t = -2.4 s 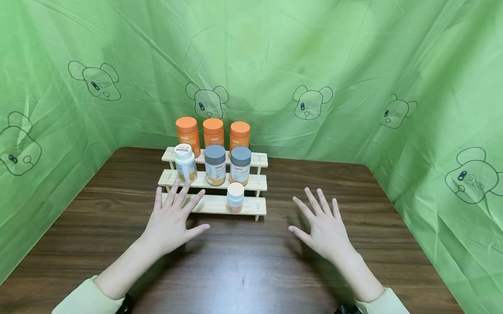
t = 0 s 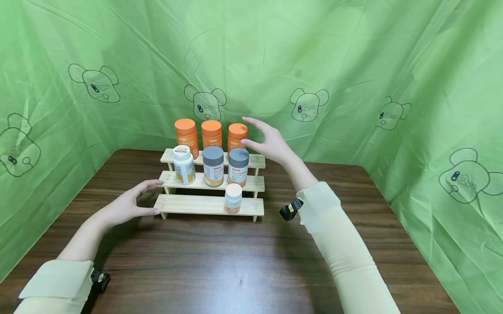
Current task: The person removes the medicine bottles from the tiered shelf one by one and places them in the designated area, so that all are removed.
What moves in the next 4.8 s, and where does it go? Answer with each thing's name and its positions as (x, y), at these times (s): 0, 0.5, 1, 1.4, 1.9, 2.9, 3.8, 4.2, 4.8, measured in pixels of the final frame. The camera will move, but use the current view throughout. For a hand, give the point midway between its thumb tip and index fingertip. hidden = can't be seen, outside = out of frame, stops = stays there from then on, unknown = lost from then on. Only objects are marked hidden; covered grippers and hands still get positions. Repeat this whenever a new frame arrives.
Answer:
small orange medicine bottle: (237, 137) (237, 137) (238, 137) (247, 134) (268, 132) (300, 144) (296, 158) (295, 163) (291, 166)
right hand: (240, 129) (235, 130) (237, 130) (248, 122) (272, 118) (304, 132) (302, 148) (301, 154) (296, 157)

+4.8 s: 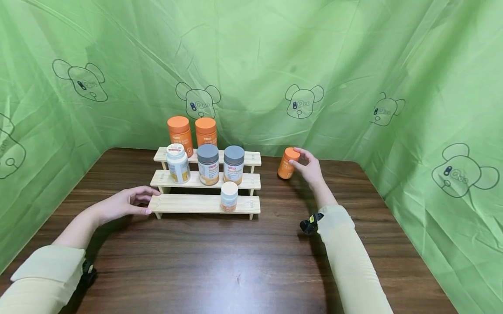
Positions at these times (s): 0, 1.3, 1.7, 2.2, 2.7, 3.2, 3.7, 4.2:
right hand: (292, 155) (296, 148) (292, 139) (283, 128) (272, 122) (254, 120) (229, 120) (214, 119)

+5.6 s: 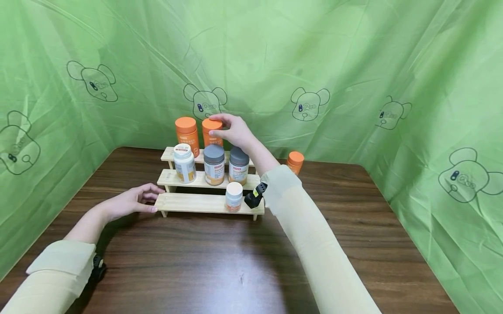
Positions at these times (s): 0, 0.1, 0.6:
orange medicine bottle: (212, 133) (213, 133) (225, 126)
right hand: (206, 124) (208, 122) (220, 111)

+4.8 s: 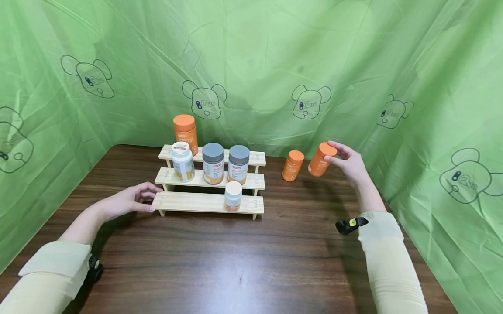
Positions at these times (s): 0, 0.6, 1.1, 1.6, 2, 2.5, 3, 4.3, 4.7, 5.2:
orange medicine bottle: (322, 160) (317, 165) (312, 169) stops
right hand: (327, 149) (322, 156) (318, 160) (317, 160) (319, 159) (324, 155) (326, 147) (303, 125) (288, 119) (260, 115)

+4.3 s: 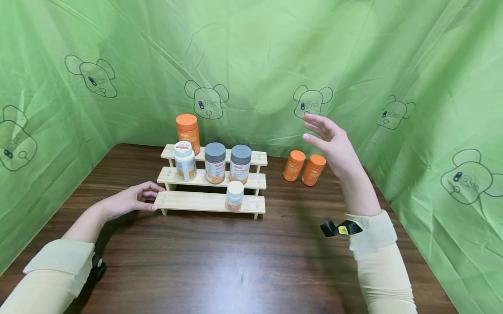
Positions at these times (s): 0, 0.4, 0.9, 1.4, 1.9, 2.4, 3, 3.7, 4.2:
right hand: (305, 125) (290, 119) (262, 115) (230, 112) (209, 115) (198, 117) (186, 117) (181, 120) (188, 115)

